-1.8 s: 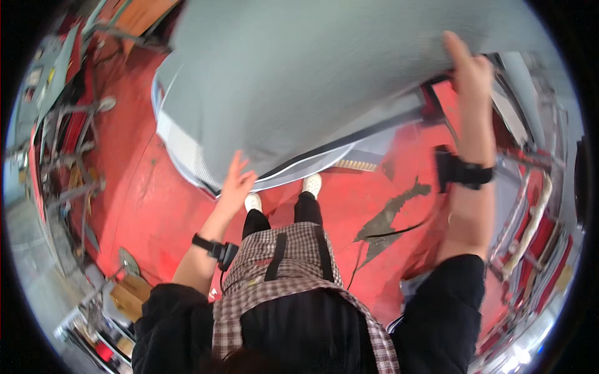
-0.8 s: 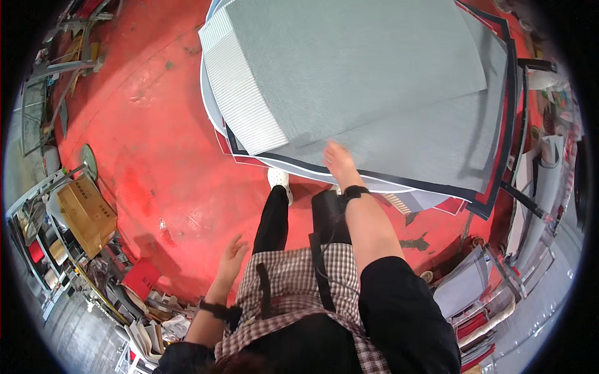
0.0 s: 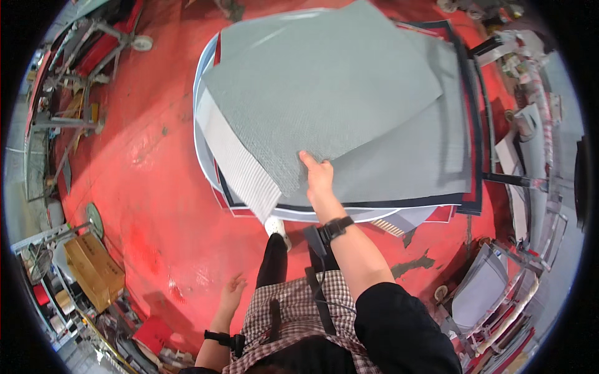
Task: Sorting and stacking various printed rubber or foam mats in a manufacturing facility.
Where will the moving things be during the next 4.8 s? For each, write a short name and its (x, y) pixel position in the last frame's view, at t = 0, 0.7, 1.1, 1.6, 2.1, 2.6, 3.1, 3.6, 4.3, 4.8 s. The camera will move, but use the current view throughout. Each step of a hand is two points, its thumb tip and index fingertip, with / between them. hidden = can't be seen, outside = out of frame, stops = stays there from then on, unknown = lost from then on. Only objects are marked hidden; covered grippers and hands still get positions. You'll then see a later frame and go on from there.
gray mat with white ribbed edge: (314, 98) (457, 105) (458, 77) (446, 127) (512, 125) (528, 121) (505, 96) (505, 96) hidden hidden
large gray mat with black border: (402, 168) (402, 168) (402, 168) (402, 168) (402, 168) (402, 168) (402, 168) (402, 168) (402, 168) (335, 148)
left hand: (244, 283)/(241, 273) (223, 277)/(220, 265) (224, 268)/(223, 257) (218, 287)/(217, 278) (295, 330)/(291, 321) (306, 329)/(300, 321) (313, 328)/(303, 318) (241, 301)/(239, 291) (252, 280)/(254, 272) (242, 279)/(242, 273)
right hand: (305, 154)/(312, 155) (559, 106)/(561, 102) (551, 154)/(550, 147) (560, 128)/(560, 122) unknown

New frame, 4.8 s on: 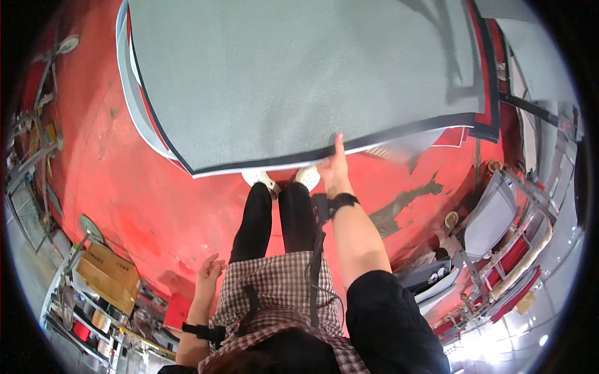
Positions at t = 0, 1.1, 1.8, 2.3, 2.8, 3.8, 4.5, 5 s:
large gray mat with black border: (299, 65) outside outside outside outside (403, 373) (419, 309) (419, 309)
left hand: (216, 264)/(216, 255) (171, 262)/(157, 237) (389, 367)/(397, 347) (415, 349)/(406, 345) (414, 368)/(412, 363) outside/(457, 373) (414, 340)/(416, 332) (409, 340)/(411, 332)
right hand: (340, 133)/(328, 138) outside outside outside outside outside (387, 347)/(386, 347) (404, 340)/(403, 338)

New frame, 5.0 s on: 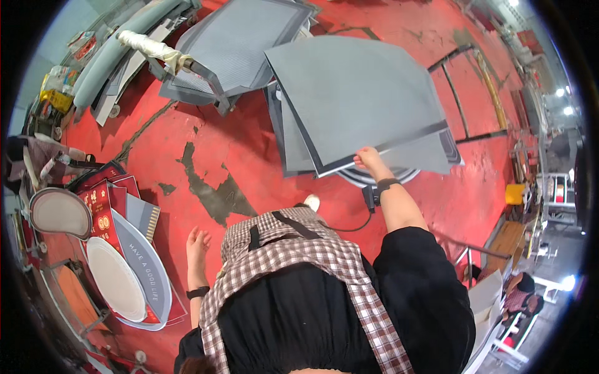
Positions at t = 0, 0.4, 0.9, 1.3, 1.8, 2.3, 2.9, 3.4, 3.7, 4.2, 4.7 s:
large gray mat with black border: (356, 98) (356, 98) (365, 113) (363, 110) (373, 102) (356, 111) stops
beige oval mat with brown border: (61, 213) (61, 213) (61, 213) (61, 213) (61, 213) (61, 213) (61, 213) (105, 144) (104, 145) (139, 175) (229, 218)
left hand: (201, 232)/(199, 226) (231, 207)/(231, 206) (305, 204)/(296, 199) (309, 209)/(301, 204) (303, 204)/(295, 197) (268, 255)/(259, 248) (233, 331)/(229, 329) (203, 315)/(201, 314) (191, 317)/(191, 315) (139, 301)/(138, 296) (146, 292)/(145, 286)
right hand: (358, 151)/(358, 152) (402, 163)/(399, 165) (386, 149)/(385, 152) (393, 136)/(390, 143) (425, 136)/(423, 146) (375, 174)/(374, 176) (148, 198)/(153, 171) (92, 179)/(95, 155) (92, 167)/(96, 163) (120, 187)/(122, 184) (211, 223)/(224, 217)

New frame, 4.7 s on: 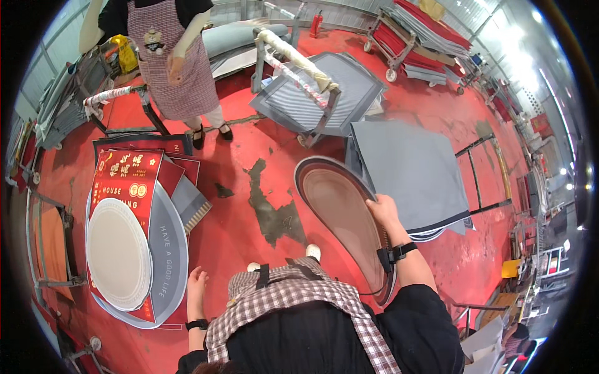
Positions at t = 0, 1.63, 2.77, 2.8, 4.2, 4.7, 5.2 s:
beige oval mat with brown border: (346, 215) (388, 162) stops
left hand: (205, 273)/(201, 267) (275, 277)/(269, 274) (202, 328)/(201, 324) (202, 331)/(202, 327) (139, 344)/(141, 343) (155, 346)/(158, 346) (177, 334)/(179, 334)
right hand: (369, 200)/(374, 200) (387, 223)/(385, 222) (315, 253)/(315, 254) (311, 250)/(311, 251) (169, 246)/(171, 248) (145, 246)/(147, 245) (149, 253)/(152, 250)

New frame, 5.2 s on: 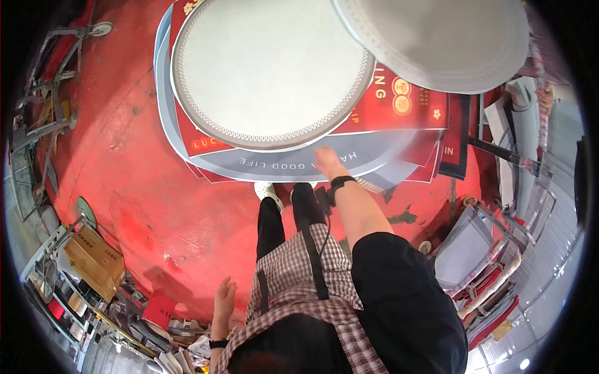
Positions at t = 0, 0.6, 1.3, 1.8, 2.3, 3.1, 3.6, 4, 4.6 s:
white oval mat with patterned gray border: (271, 65) (285, 54) (365, 236) (461, 277) (507, 266) (550, 197) (528, 162) stops
left hand: (234, 287)/(230, 278) (224, 272)/(221, 261) (294, 264)/(298, 244) (456, 323)/(460, 315) (518, 302)/(521, 296) (558, 237)/(562, 226) (449, 276)/(440, 270) (420, 295)/(413, 287) (344, 328)/(333, 322)
right hand: (314, 151)/(317, 146) (311, 117)/(309, 123) (419, 330)/(423, 320) (463, 362)/(469, 358) (500, 353)/(501, 350) (547, 263)/(547, 263) (510, 221)/(508, 215) (497, 210)/(495, 205) (458, 182)/(454, 167)

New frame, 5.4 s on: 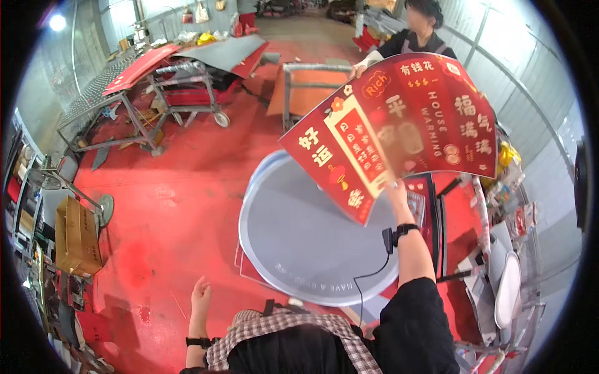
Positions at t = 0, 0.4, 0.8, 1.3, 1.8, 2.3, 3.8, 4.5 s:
round gray rabbit-print mat: (318, 234) (318, 234) (318, 234) (318, 234) (318, 234) (318, 234) (308, 212) (296, 277)
left hand: (207, 289)/(202, 279) (165, 257)/(164, 251) (162, 201)/(163, 197) (181, 186)/(176, 176) (187, 173)/(189, 168) (215, 235)/(218, 230) (264, 217)/(263, 221) (250, 193)/(255, 205)
right hand: (385, 185)/(393, 180) (301, 195)/(304, 193) (296, 223)/(306, 227) (295, 152)/(305, 150) (277, 225)/(281, 227) (283, 308)/(283, 309) (286, 230)/(297, 243) (284, 317)/(294, 316)

